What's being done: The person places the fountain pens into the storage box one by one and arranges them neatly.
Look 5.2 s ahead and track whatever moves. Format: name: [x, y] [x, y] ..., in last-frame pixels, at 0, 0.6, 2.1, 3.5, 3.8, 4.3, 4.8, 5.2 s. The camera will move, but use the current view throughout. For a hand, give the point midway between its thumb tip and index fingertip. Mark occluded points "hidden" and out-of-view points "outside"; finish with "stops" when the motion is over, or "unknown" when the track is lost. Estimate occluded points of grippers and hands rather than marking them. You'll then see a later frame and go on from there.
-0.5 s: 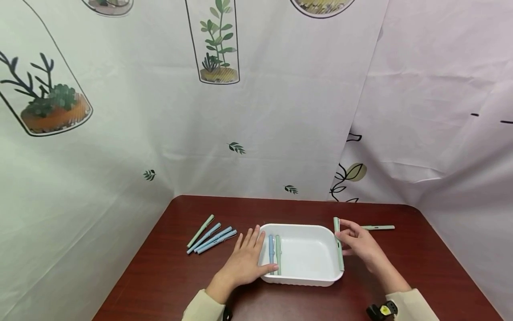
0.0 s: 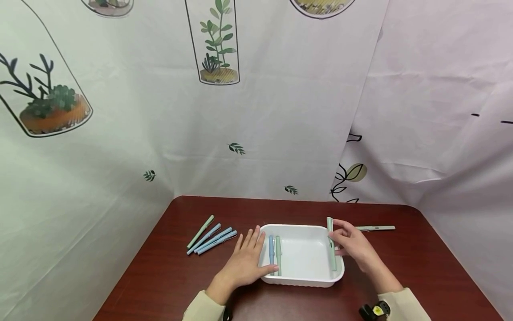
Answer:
light green fountain pen: [332, 244] [319, 244] [302, 251] [288, 254] stops
right hand: [330, 230] [317, 231] [298, 238] [284, 247] [282, 249] [283, 250] [291, 247] [301, 238]

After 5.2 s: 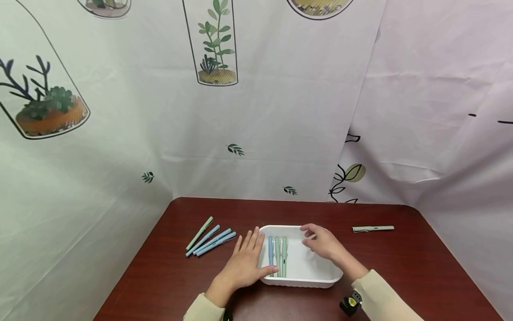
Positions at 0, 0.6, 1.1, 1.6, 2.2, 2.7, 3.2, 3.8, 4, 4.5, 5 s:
light green fountain pen: [374, 228] [374, 228] [374, 228] [374, 228] [374, 228] [374, 228] [373, 229] [374, 232] [373, 233] [368, 225] [363, 224]
right hand: [300, 239] [317, 226] [329, 223] [338, 223] [350, 226] [356, 229] [363, 234] [362, 235] [362, 237] [360, 222] [356, 216]

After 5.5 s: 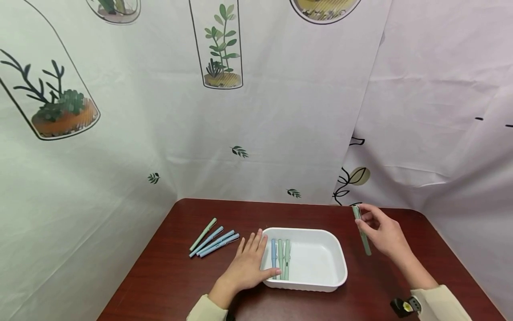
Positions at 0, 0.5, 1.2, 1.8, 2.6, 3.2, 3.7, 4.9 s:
light green fountain pen: [362, 230] [355, 232] [340, 238] [331, 241] [320, 246] [312, 249] [308, 253] [298, 256]
right hand: [357, 216] [354, 214] [340, 220] [331, 224] [319, 230] [311, 233] [307, 237] [295, 245]

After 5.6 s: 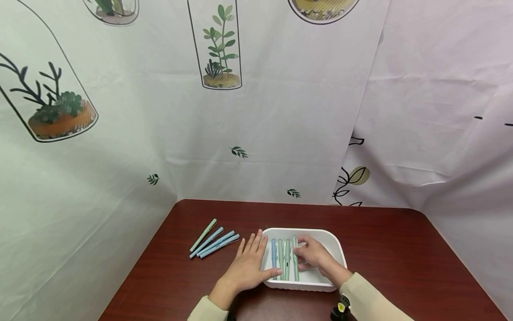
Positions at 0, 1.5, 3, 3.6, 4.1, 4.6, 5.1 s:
right hand: [292, 251] [305, 247] [331, 253] [327, 261] stops

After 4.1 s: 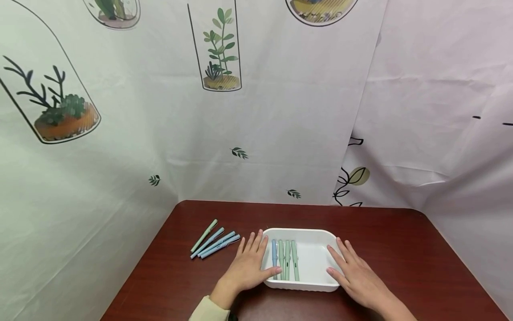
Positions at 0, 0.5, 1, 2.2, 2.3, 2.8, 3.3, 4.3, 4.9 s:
light blue fountain pen: [220, 247] [220, 247] [220, 247] [220, 247] [220, 247] [222, 248] [227, 257] [236, 254] [254, 250]
left hand: [270, 255] [262, 249] [241, 241] [227, 248] [227, 248] [226, 251] [226, 253] [237, 246] [253, 238]

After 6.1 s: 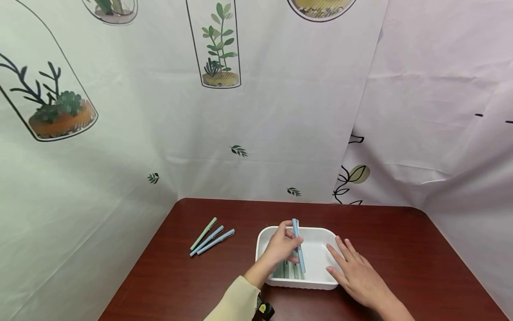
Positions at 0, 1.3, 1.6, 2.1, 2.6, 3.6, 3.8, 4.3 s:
light blue fountain pen: [299, 246] [317, 256] [319, 257] [323, 258] stops
left hand: [297, 234] [318, 248] [319, 252] [323, 257] [318, 260] [298, 241] [290, 239] [260, 232]

